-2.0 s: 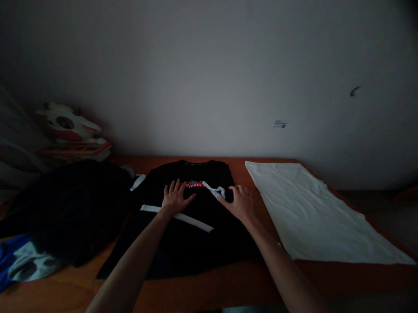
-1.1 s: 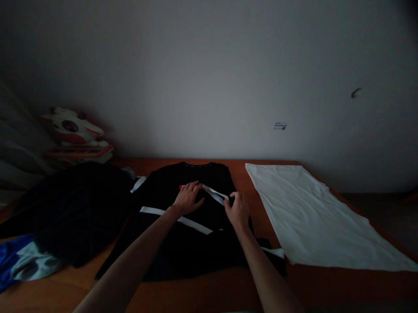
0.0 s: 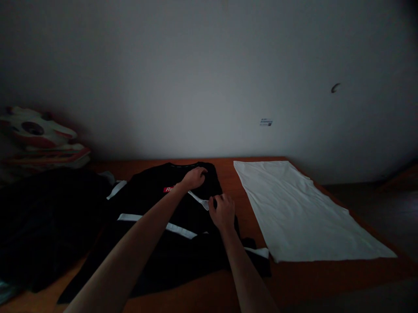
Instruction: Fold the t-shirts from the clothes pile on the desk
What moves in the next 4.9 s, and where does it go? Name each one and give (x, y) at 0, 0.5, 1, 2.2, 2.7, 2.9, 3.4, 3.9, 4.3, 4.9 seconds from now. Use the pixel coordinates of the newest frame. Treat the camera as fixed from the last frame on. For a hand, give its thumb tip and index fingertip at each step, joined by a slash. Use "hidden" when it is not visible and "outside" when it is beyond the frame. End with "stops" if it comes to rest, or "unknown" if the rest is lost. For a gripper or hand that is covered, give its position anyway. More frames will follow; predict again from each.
black t-shirt with white trim and red logo: (171, 224) (171, 225) (174, 224) (177, 229) (177, 229) (179, 229) (177, 228) (183, 226) stops
left hand: (202, 176)/(206, 172) (212, 182)/(212, 174) (208, 181)/(206, 172) (187, 216)/(178, 198) (154, 193)/(152, 187) (130, 184)/(116, 184) (136, 188)/(135, 186) (145, 219)/(153, 203) (154, 208)/(155, 208) (171, 187)/(174, 185)
right hand: (211, 199)/(212, 202) (211, 200)/(211, 203) (206, 201)/(212, 192) (201, 202)/(212, 192) (193, 207)/(197, 194) stops

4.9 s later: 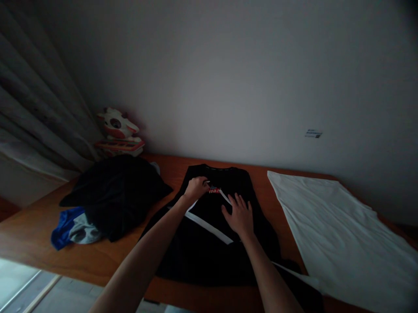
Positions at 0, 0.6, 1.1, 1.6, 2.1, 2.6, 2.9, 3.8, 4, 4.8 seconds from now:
black t-shirt with white trim and red logo: (212, 223) (211, 223) (212, 222) (213, 222) (211, 224) (211, 226) (211, 226) (213, 222) (215, 238) (213, 245)
left hand: (206, 184)/(208, 183) (204, 189)/(202, 180) (211, 196)/(210, 185) (197, 202)/(199, 193) (199, 205)/(200, 192) (193, 216)/(197, 209) (169, 257)/(178, 231) (168, 220)/(167, 218) (162, 234)/(163, 231) (139, 238)/(142, 230)

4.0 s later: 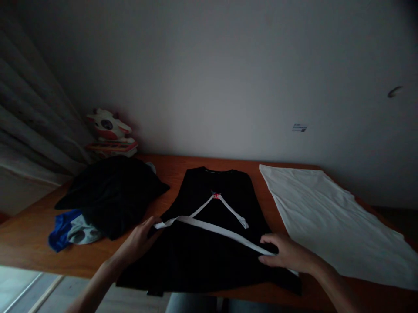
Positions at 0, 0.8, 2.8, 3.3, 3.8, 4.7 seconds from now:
black t-shirt with white trim and red logo: (212, 230) (211, 236) (207, 214) (208, 213) (208, 241) (214, 244)
left hand: (162, 228)/(162, 227) (140, 233)/(142, 226) (154, 221)/(145, 226) (141, 209)/(138, 212) (136, 220)/(133, 225) (153, 209)/(152, 208)
right hand: (261, 256)/(259, 248) (293, 248)/(284, 240) (265, 227)/(264, 230) (293, 235)/(293, 237) (282, 238)/(283, 239) unknown

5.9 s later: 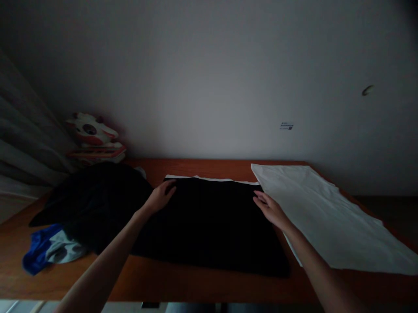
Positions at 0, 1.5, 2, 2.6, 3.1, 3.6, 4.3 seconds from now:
black t-shirt with white trim and red logo: (210, 222) (206, 228) (206, 228) (206, 228) (205, 233) (217, 230) (316, 198)
left hand: (175, 188)/(175, 181) (190, 196)/(184, 186) (177, 192)/(174, 186) (175, 196)/(173, 190) (176, 190)/(172, 188) (179, 182)/(178, 181) (296, 148)/(298, 138)
right hand: (253, 197)/(253, 191) (222, 200)/(228, 189) (236, 196)/(240, 188) (241, 199)/(247, 191) (245, 196)/(249, 192) (254, 204)/(255, 203) (377, 217)/(392, 222)

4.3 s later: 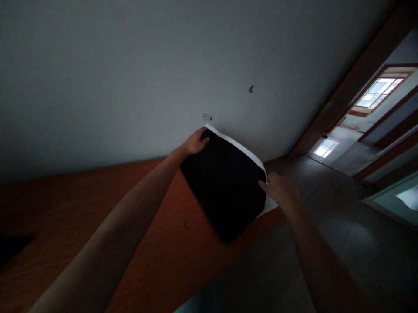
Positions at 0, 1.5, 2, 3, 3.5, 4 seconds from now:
black t-shirt with white trim and red logo: (225, 181) (220, 199) stops
dark shirt with gray inner neckband: (10, 248) outside outside (151, 208) (126, 236) (133, 235)
left hand: (210, 139)/(210, 130) outside outside (120, 223)/(128, 219) (128, 229)/(127, 213) (93, 224)/(106, 220)
right hand: (260, 181)/(267, 182) (168, 220)/(174, 218) (167, 221)/(172, 219) (165, 208)/(169, 198) (138, 248)/(141, 246) (154, 212)/(171, 195)

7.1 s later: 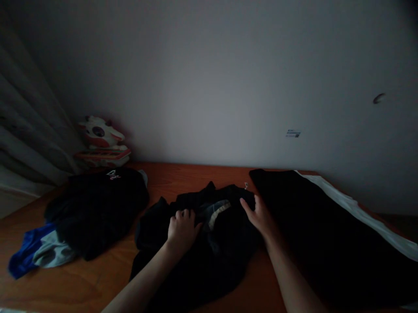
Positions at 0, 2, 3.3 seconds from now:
dark shirt with gray inner neckband: (199, 248) (188, 255) (193, 248)
left hand: (200, 223)/(194, 215) (187, 214)/(194, 190) (161, 194)/(162, 190)

